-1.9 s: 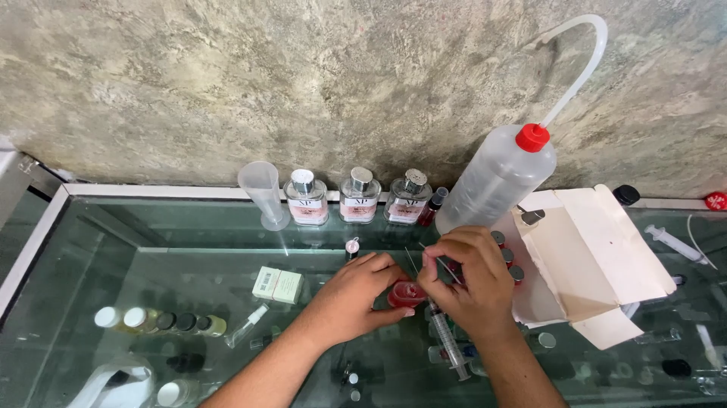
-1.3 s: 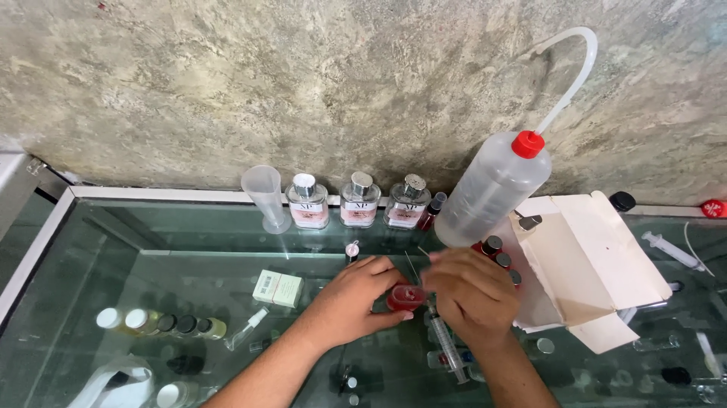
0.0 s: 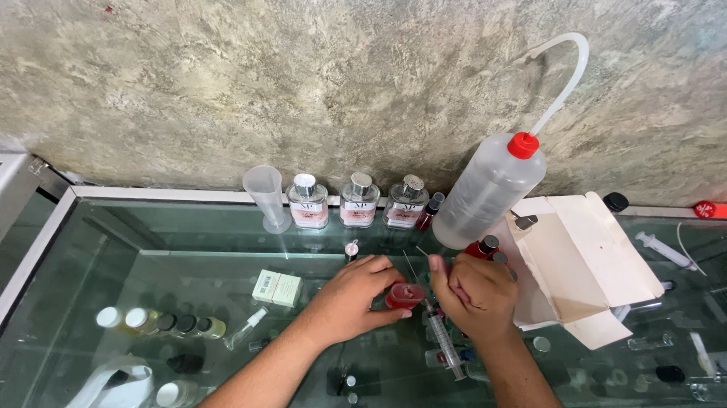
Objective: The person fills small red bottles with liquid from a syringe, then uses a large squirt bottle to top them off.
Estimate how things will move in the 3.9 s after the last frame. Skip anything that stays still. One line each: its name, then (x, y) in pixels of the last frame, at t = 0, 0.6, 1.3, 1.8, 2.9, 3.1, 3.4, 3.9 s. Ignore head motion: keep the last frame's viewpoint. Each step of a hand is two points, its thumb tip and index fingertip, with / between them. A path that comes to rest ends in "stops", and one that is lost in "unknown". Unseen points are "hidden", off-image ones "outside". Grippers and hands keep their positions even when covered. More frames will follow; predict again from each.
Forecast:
right hand: (434, 260)/(466, 298) (450, 266)/(441, 273) (424, 267)/(435, 264) (437, 272)/(447, 281) (433, 265)/(440, 264) (429, 262)/(437, 260) (436, 266)/(440, 271) (431, 260)/(434, 271)

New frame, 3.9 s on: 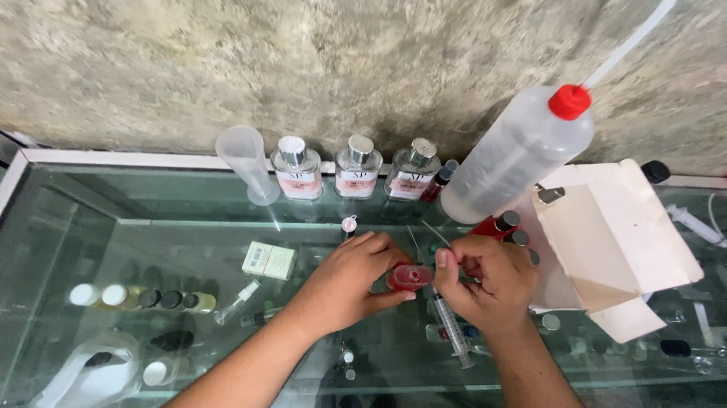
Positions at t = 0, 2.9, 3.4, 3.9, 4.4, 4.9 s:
clear syringe with metal needle: (450, 324) (450, 324) (450, 324) (450, 324) (450, 324) (458, 304)
small open red bottle: (409, 278) (395, 274) (400, 275) (411, 279) (424, 276) (424, 270)
left hand: (410, 298)/(408, 269) (405, 293)/(394, 271) (412, 293)/(400, 274) (422, 297)/(412, 279) (430, 296)/(423, 271) (427, 283)/(422, 268)

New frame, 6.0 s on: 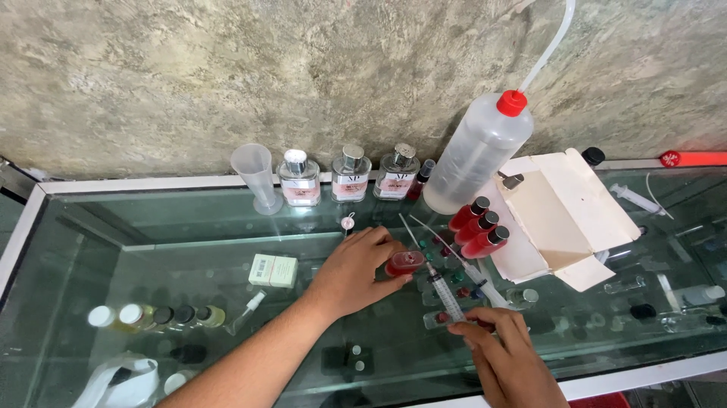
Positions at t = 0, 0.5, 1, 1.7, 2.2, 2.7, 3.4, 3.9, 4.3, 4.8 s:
clear syringe with metal needle: (446, 297) (494, 318) (494, 165) (468, 151) (437, 160) (435, 160) (444, 161) (462, 172) (452, 163) (467, 161)
right hand: (471, 343)/(451, 327) (508, 336)/(517, 320) (541, 124)/(513, 111) (513, 134)/(486, 127) (466, 147)/(441, 152) (484, 146)/(453, 124) (535, 149)/(476, 179) (519, 155)/(503, 181) (491, 161)/(475, 172) (490, 151)/(458, 147)

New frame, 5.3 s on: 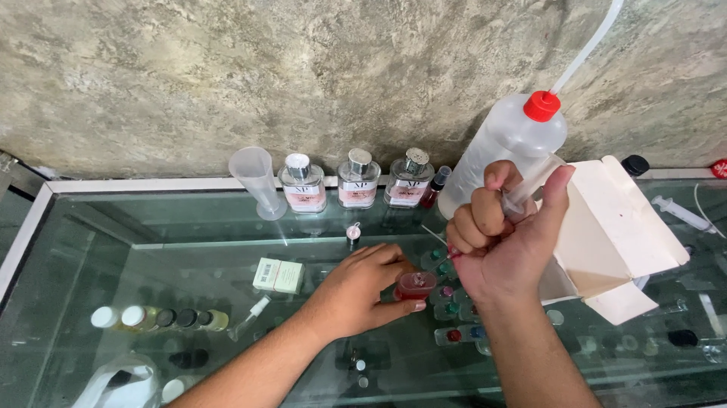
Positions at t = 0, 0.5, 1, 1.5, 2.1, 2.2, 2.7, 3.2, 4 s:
clear syringe with metal needle: (507, 210) (509, 220) (484, 205) (475, 203) (494, 204) (488, 201) (504, 216) (490, 209) (477, 205)
right hand: (570, 175)/(492, 192) (543, 190)/(517, 219) (511, 187)/(491, 194) (506, 175)/(474, 159) (547, 177)/(488, 190) (552, 178)/(480, 187) (553, 186)/(517, 211) (532, 198)/(497, 203) (521, 182)/(478, 172)

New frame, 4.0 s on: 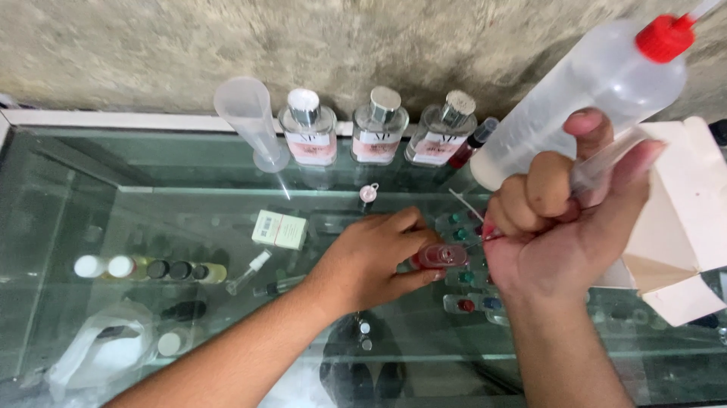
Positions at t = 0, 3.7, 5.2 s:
clear syringe with metal needle: (565, 187) (496, 281) (499, 350)
small open red bottle: (438, 257) (479, 347) (479, 347)
left hand: (439, 276)/(436, 256) (506, 284)/(524, 321) (525, 348)/(547, 372)
right hand: (653, 161)/(572, 138) (480, 377)/(467, 337) outside/(489, 392)

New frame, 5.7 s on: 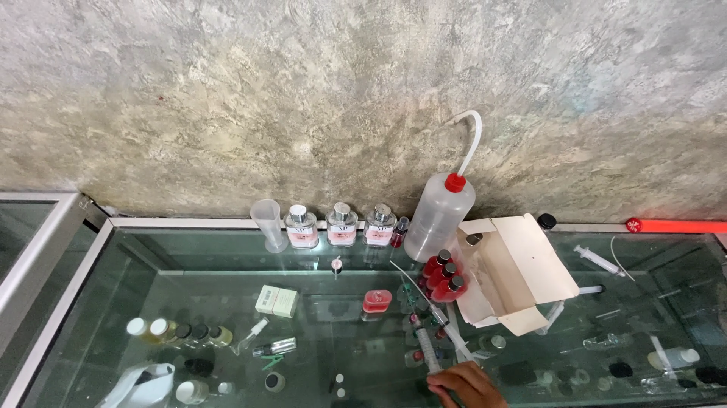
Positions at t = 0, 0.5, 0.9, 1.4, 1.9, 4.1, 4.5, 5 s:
clear syringe with metal needle: (427, 349) (428, 354) (425, 351) (422, 355) (420, 346) (408, 348) (410, 339) (410, 340)
small open red bottle: (376, 301) (376, 301) (376, 301) (365, 292) (360, 286) (356, 320) stops
right hand: (429, 390)/(428, 380) (431, 399)/(430, 384) (431, 400)/(427, 383) (427, 405)/(423, 390) (428, 404)/(425, 379) outside/(440, 374) (414, 381)/(409, 351) (411, 380)/(405, 356)

